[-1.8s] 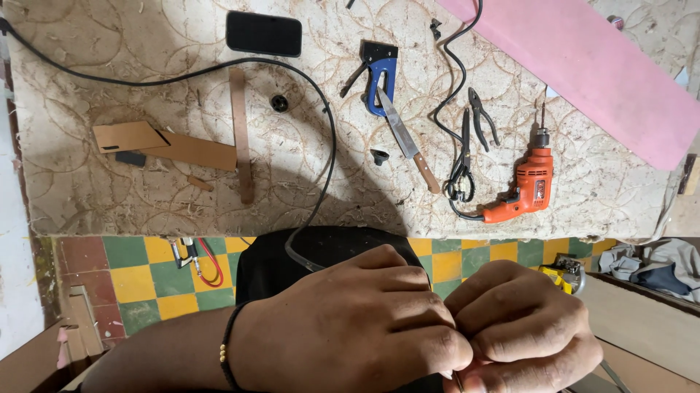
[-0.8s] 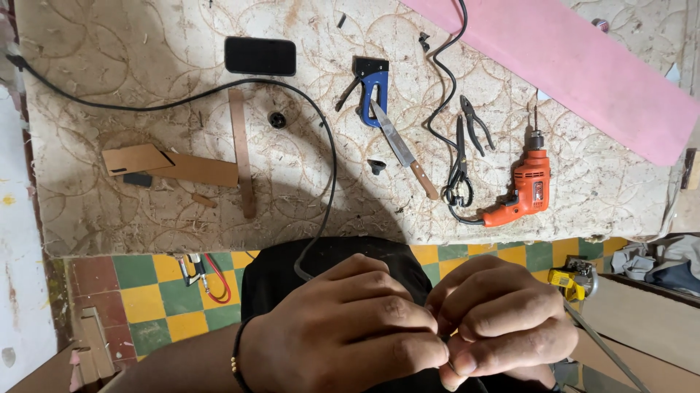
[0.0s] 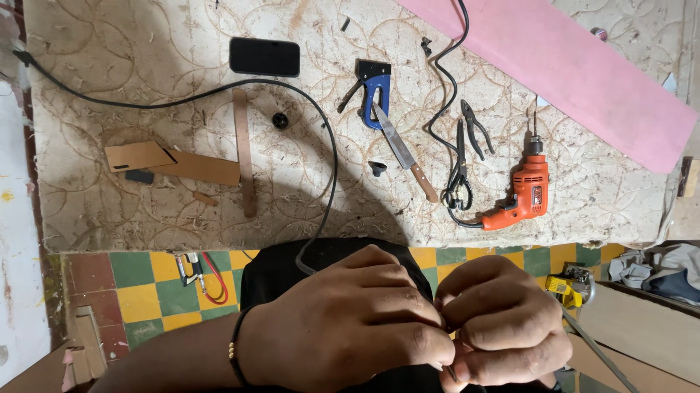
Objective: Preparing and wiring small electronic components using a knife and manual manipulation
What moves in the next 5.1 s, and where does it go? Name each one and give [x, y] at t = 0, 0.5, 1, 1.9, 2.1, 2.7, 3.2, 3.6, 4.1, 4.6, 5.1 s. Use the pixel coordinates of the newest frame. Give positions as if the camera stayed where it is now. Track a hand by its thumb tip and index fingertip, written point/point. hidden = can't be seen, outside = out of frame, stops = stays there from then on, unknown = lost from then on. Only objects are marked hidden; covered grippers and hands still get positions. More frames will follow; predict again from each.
black electrical cable: [306, 95] [322, 90] [331, 86] [335, 84] [335, 84] [334, 88] [335, 90] [338, 89] [330, 91] stops
left hand: [427, 366]/[449, 354] [445, 348]/[450, 342] [444, 290]/[448, 276] [448, 288]/[446, 285] [448, 290]/[448, 287] [443, 289]/[443, 285] [440, 294]/[438, 286] [433, 288]/[426, 284] [429, 286]/[422, 281] [425, 292]/[422, 287] [426, 291]/[421, 286]
right hand: [445, 379]/[464, 372] [464, 348]/[473, 329] [461, 286]/[461, 280] [454, 296]/[459, 288] [457, 293]/[457, 288] [448, 296]/[456, 288] [447, 297]/[450, 292] [431, 296]/[437, 294] [433, 294]/[437, 290] [431, 302]/[436, 298] [433, 302]/[437, 297]

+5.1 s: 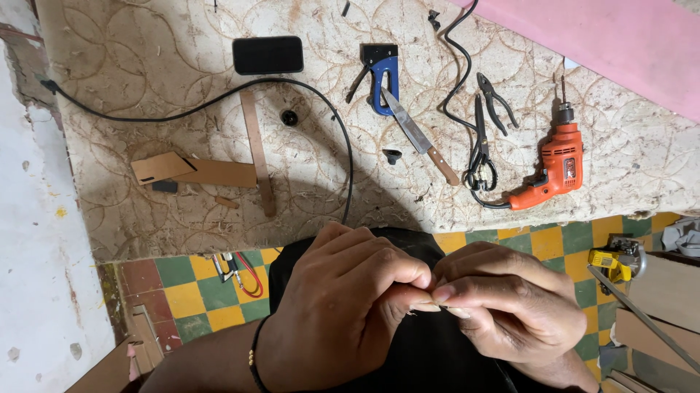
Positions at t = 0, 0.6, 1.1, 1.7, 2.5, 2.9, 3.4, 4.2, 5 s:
black electrical cable: [314, 91] [316, 92] [320, 94] [331, 99] [405, 110] [378, 103] [340, 97] [331, 99] [331, 101]
left hand: [429, 289]/[422, 285] [428, 291]/[423, 286] [426, 288]/[419, 288] [422, 298]/[429, 279] [475, 320]/[480, 326] [477, 329]/[483, 318] [482, 327]/[476, 315] [466, 336]/[494, 323] [459, 330]/[478, 307]
right hand: [443, 298]/[448, 293] [439, 293]/[447, 291] [437, 289]/[443, 289] [435, 285]/[437, 280] [459, 306]/[457, 299] [466, 296]/[473, 290] [474, 304]/[479, 299] [457, 310]/[455, 318] [466, 307]/[450, 293]

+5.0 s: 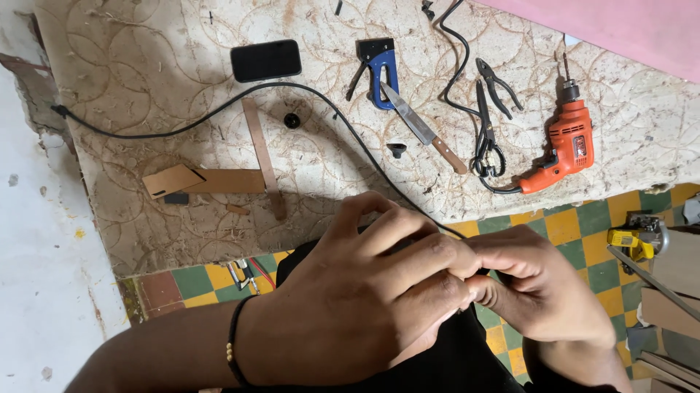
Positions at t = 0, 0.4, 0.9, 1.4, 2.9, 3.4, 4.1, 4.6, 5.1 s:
black electrical cable: [316, 93] [317, 93] [292, 98] [282, 102] [265, 110] [280, 102] [298, 106] [298, 102] [288, 101]
left hand: [455, 304]/[472, 279] [452, 300]/[451, 285] [440, 297]/[441, 280] [438, 290]/[439, 269] [417, 269]/[412, 249] [445, 283]/[435, 270] [444, 298]/[444, 314] [442, 290]/[468, 290] [424, 285]/[446, 280]
right hand: [467, 289]/[450, 276] [469, 281]/[467, 279] [459, 296]/[475, 293] [469, 284]/[481, 279] [481, 274]/[510, 254] [484, 266]/[492, 274] [455, 292]/[459, 301] [455, 283]/[455, 288] [451, 298]/[463, 298]

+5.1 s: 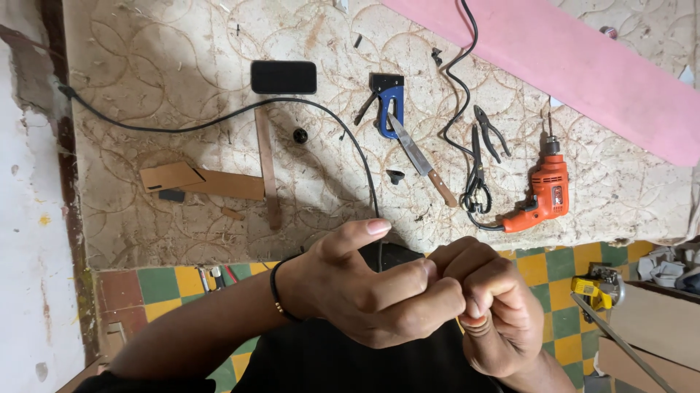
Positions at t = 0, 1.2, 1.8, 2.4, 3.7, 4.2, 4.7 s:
black electrical cable: [326, 109] [338, 105] [331, 105] [343, 105] [372, 108] [360, 110] [365, 110]
left hand: [436, 291]/[457, 288] [445, 301]/[443, 299] [446, 301]/[434, 298] [444, 289]/[438, 292] [445, 279]/[437, 275] [449, 291]/[434, 279] [448, 288]/[440, 281]
right hand: [459, 306]/[470, 309] [441, 297]/[450, 306] [447, 300]/[457, 304] [439, 291]/[444, 291] [437, 279]/[446, 286] [444, 289]/[450, 293] [437, 293]/[448, 301]

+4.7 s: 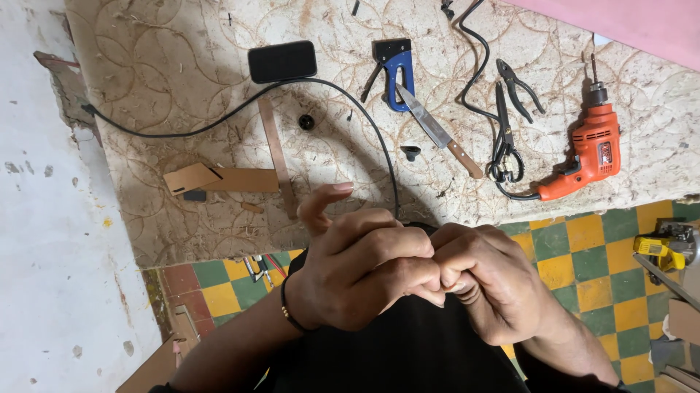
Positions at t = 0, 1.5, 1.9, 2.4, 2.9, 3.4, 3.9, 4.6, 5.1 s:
black electrical cable: [343, 91] [362, 81] [357, 77] [366, 85] [366, 90] [359, 97] stops
left hand: [446, 272]/[434, 267] [454, 313]/[438, 276] [441, 305]/[445, 284] [440, 290]/[446, 279] [439, 289]/[446, 282] [431, 288]/[430, 277] [429, 295]/[422, 285] [421, 288]/[423, 278] [422, 280]/[426, 275]
right hand: [437, 277]/[449, 285] [495, 287]/[502, 284] [463, 309]/[479, 295] [461, 278]/[469, 279] [463, 276]/[462, 276] [462, 278]/[467, 274] [438, 310]/[445, 298] [440, 301]/[451, 293] [441, 297]/[451, 287]

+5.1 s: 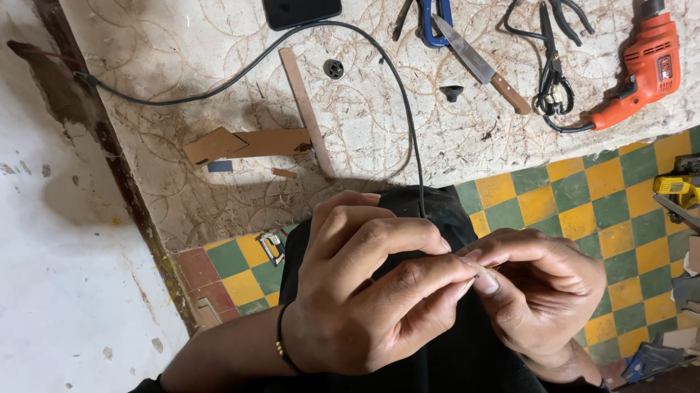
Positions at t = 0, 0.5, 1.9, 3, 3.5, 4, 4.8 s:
black electrical cable: [375, 44] [375, 44] [386, 47] [395, 48] stops
left hand: [460, 259]/[466, 254] [464, 253]/[467, 240] [464, 248]/[465, 245] [461, 261]/[463, 240] [447, 270]/[453, 257] [445, 281]/[445, 268] [453, 246]/[456, 248]
right hand: [473, 273]/[485, 261] [473, 264]/[486, 252] [477, 266]/[501, 254] [475, 258]/[491, 248] [466, 270]/[477, 259] [464, 275]/[474, 267] [470, 266]/[485, 256]

